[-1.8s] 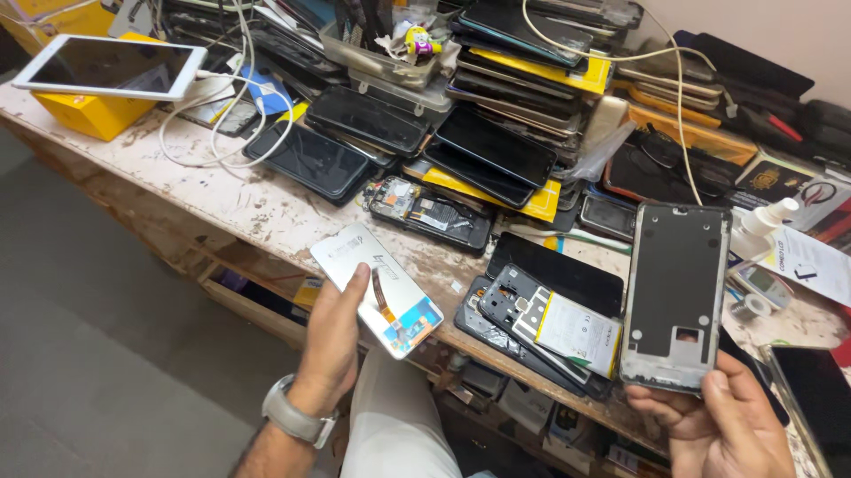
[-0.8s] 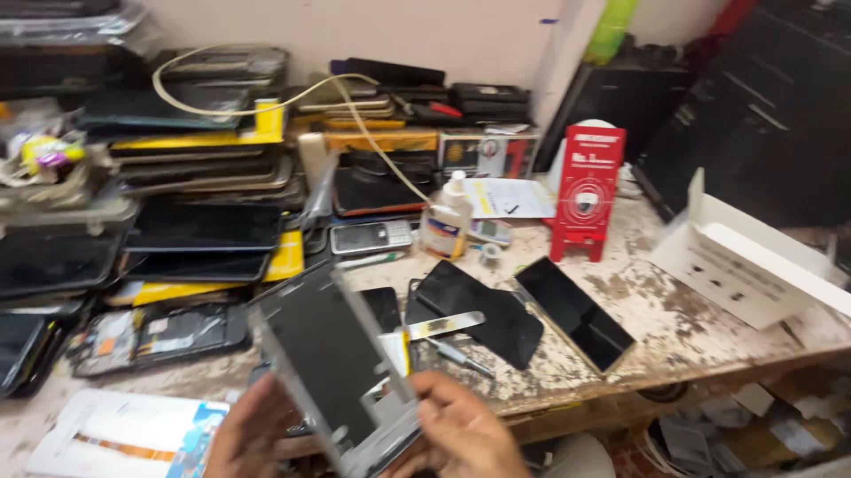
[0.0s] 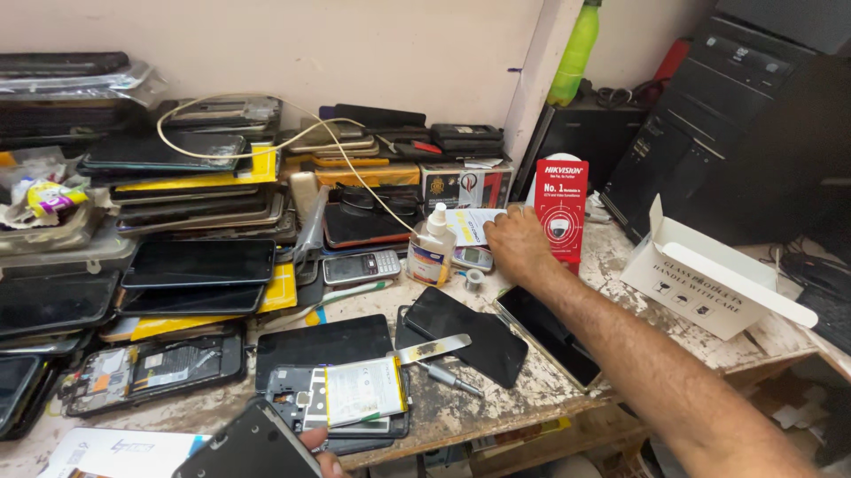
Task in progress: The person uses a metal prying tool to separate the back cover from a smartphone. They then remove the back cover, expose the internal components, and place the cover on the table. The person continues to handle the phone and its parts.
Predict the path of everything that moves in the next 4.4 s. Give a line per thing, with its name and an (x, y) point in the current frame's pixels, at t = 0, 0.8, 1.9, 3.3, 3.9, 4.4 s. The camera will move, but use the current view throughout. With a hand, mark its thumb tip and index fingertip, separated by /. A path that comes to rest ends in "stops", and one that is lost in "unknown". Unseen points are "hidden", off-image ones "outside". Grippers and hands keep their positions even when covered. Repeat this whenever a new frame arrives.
smartphone chassis with exposed circuit board: (253, 454) (318, 411) (348, 355) (335, 339) (377, 408) (383, 421)
white packaging sleeve with QR code and yellow print: (479, 226) (533, 168) (452, 315) (494, 218) stops
replacement screen with green backing and gold-printed black front: hidden hidden hidden (503, 476) (639, 362) (613, 386)
left hand: (309, 412)/(355, 412) (350, 380)/(378, 354) (389, 376)/(380, 295) (243, 309)/(353, 267) (287, 391)/(383, 336) (322, 433)/(389, 349)
right hand: (498, 243)/(491, 228) (535, 195)/(529, 187) (508, 351)/(483, 332) (520, 405)/(494, 415) (667, 327)/(583, 335) (590, 455)/(620, 336)

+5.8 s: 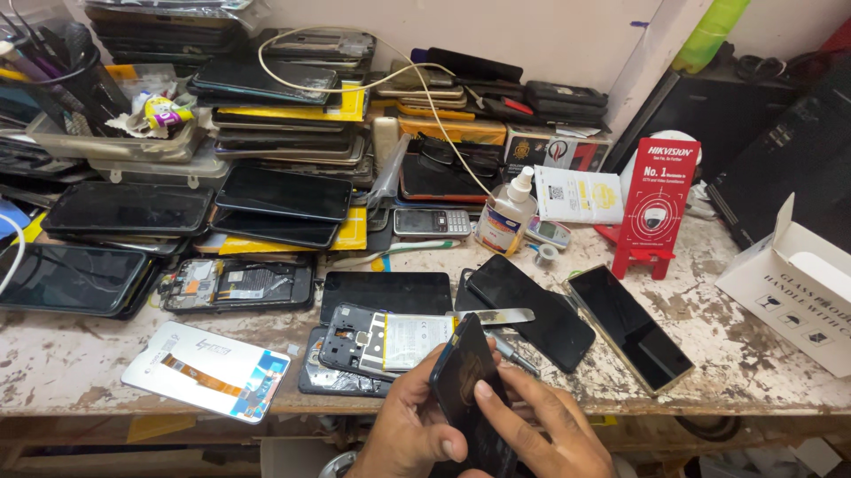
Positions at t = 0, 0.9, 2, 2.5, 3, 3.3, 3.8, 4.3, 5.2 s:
smartphone chassis with exposed circuit board: (465, 396) (496, 418) (461, 389) (460, 389) (459, 389) (460, 394) (432, 407) (380, 424) (369, 404)
left hand: (454, 441)/(483, 344) (377, 323)/(488, 307) (381, 350)/(461, 317) (380, 350)/(460, 317) (381, 351)/(464, 318) (387, 352)/(465, 323) (330, 351)/(426, 316) (328, 428)/(351, 366) (375, 439)/(351, 376)
right hand: (481, 453)/(480, 393) (552, 395)/(471, 402) (466, 423)/(460, 391) (464, 423)/(463, 392) (464, 426)/(461, 395) (466, 435)/(456, 403) (437, 462)/(459, 391) outside/(430, 394) (448, 375)/(441, 310)

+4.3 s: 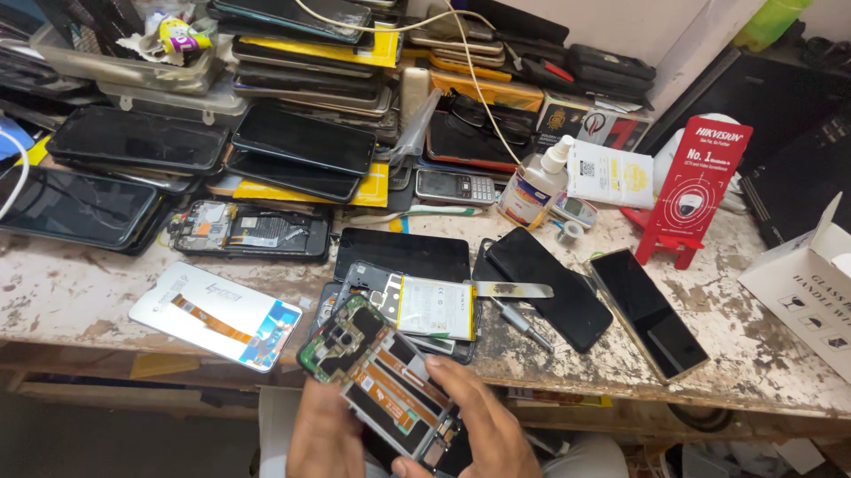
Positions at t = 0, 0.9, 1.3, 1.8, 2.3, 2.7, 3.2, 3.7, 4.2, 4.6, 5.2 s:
smartphone chassis with exposed circuit board: (383, 385) (372, 365) (367, 370) (362, 371) (350, 367) (349, 386) (392, 373) (419, 376) (431, 370) (439, 372) (446, 384)
silver phone battery with yellow edges: (436, 308) (441, 305) (442, 305) (462, 292) (505, 388) (506, 395) (547, 378) (564, 391) (483, 395) (471, 400) (461, 400)
left hand: (332, 384)/(358, 326) (376, 399)/(357, 335) (369, 407)/(351, 346) (362, 410)/(343, 347) (350, 412)/(334, 343) (349, 429)/(333, 356) (392, 412)/(377, 344) (416, 413)/(405, 348) (431, 427)/(420, 352) (440, 438)/(429, 358) (444, 431)/(433, 359)
right hand: (400, 458)/(435, 361) (455, 345)/(455, 279) (442, 344)/(434, 256) (458, 307)/(463, 287) (516, 409)/(494, 377) (510, 419)/(496, 378) (565, 401)/(548, 359) (590, 375)/(592, 331) (514, 405)/(542, 393) (497, 413)/(506, 376) (480, 411)/(494, 382)

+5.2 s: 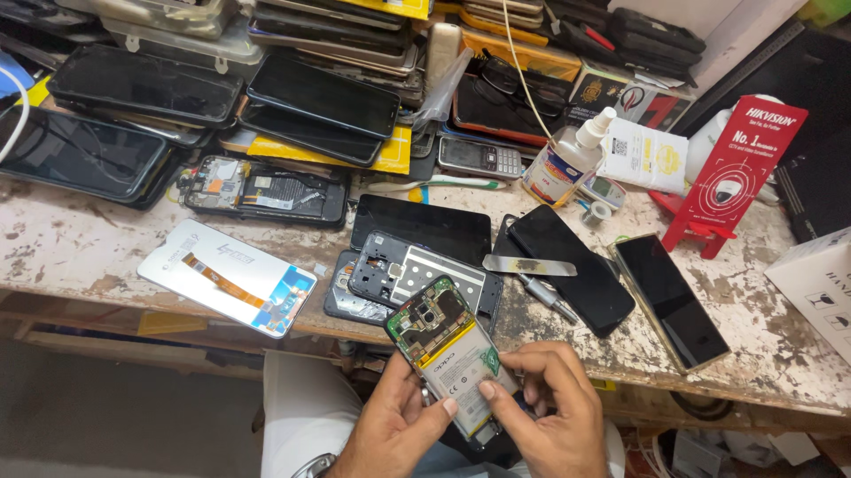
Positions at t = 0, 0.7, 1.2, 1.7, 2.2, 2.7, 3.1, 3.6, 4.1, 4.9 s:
smartphone chassis with exposed circuit board: (453, 361) (454, 370) (460, 380) (466, 382) (460, 382) (462, 383) (460, 383) (457, 386) (447, 373) (461, 360)
silver phone battery with yellow edges: (468, 377) (463, 387) (469, 398) (472, 400) (468, 399) (469, 400) (467, 400) (464, 402) (454, 389) (467, 376)
left hand: (449, 406)/(442, 335) (449, 394)/(444, 337) (450, 402)/(450, 344) (459, 413)/(452, 350) (450, 407)/(447, 339) (455, 411)/(445, 339) (451, 409)/(449, 343) (449, 409)/(445, 340) (440, 382)/(440, 329) (446, 373)/(451, 320)
right hand: (486, 390)/(503, 363) (492, 387)/(500, 353) (491, 361)/(489, 321) (493, 352)/(490, 333) (489, 351)/(483, 331) (486, 351)/(481, 333) (491, 353)/(482, 330) (485, 357)/(489, 334) (490, 374)/(500, 320) (498, 376)/(501, 321)

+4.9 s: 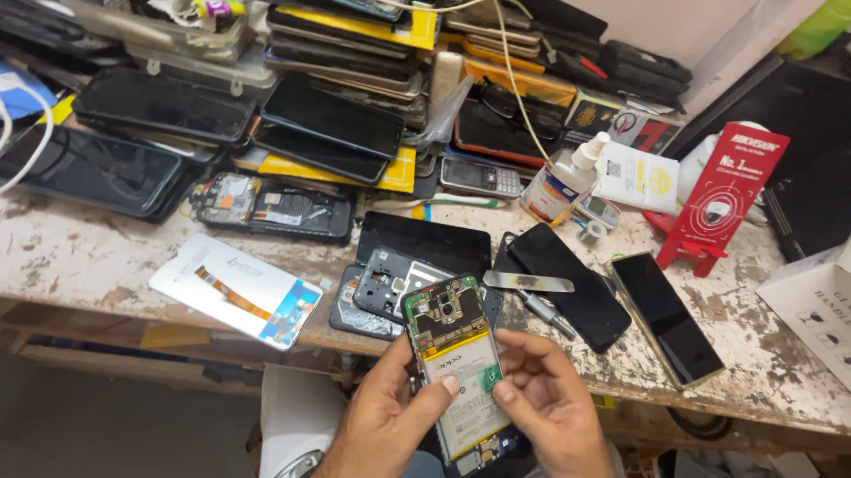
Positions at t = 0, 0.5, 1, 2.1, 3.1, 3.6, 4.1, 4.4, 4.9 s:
smartphone chassis with exposed circuit board: (461, 374) (442, 372) (449, 387) (432, 393) (460, 386) (461, 389) (464, 386) (464, 386) (494, 369)
replacement screen with green backing and gold-printed black front: hidden hidden hidden hidden (467, 383) (463, 387) (466, 383) (465, 384) (494, 367)
silver phone battery with yellow edges: (467, 390) (445, 388) (453, 406) (432, 420) hidden hidden hidden hidden hidden
left hand: (447, 386)/(451, 334) (393, 370)/(449, 343) (404, 390)/(448, 363) (402, 439)/(456, 378) (472, 451)/(443, 336) (493, 447)/(444, 321) (496, 446)/(442, 317) (494, 447)/(440, 318) (518, 445)/(449, 308)
right hand: (498, 390)/(501, 336) (479, 395)/(484, 360) (456, 401)/(456, 342) (432, 450)/(431, 391) (489, 426)/(488, 382) (497, 422)/(501, 381) (502, 416)/(502, 376) (500, 416)/(502, 376) (529, 405)/(536, 369)

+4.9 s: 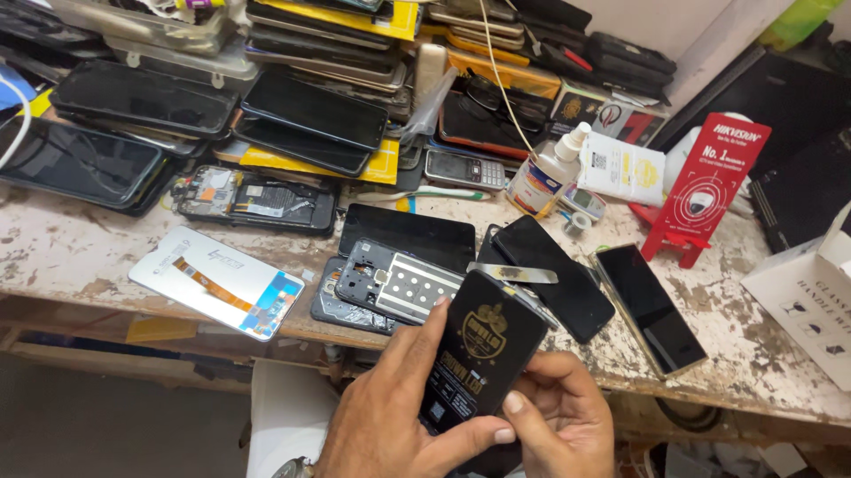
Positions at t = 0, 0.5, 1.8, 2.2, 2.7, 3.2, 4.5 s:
smartphone chassis with exposed circuit board: (479, 361) (496, 324) (498, 304) (497, 304) (498, 304) (499, 304) (469, 306)
replacement screen with green backing and gold-printed black front: (479, 358) (496, 324) (498, 304) (497, 304) (498, 304) (499, 304) (469, 306)
left hand: (501, 435)/(433, 300) (520, 390)/(451, 266) (526, 356)/(465, 239) (525, 356)/(462, 241) (527, 357)/(464, 241) (524, 358)/(464, 242) (438, 320)/(445, 245)
right hand: (515, 397)/(522, 361) (527, 353)/(534, 322) (520, 329)/(527, 304) (520, 329)/(528, 304) (520, 330)/(528, 305) (520, 330)/(529, 306) (511, 315)/(509, 282)

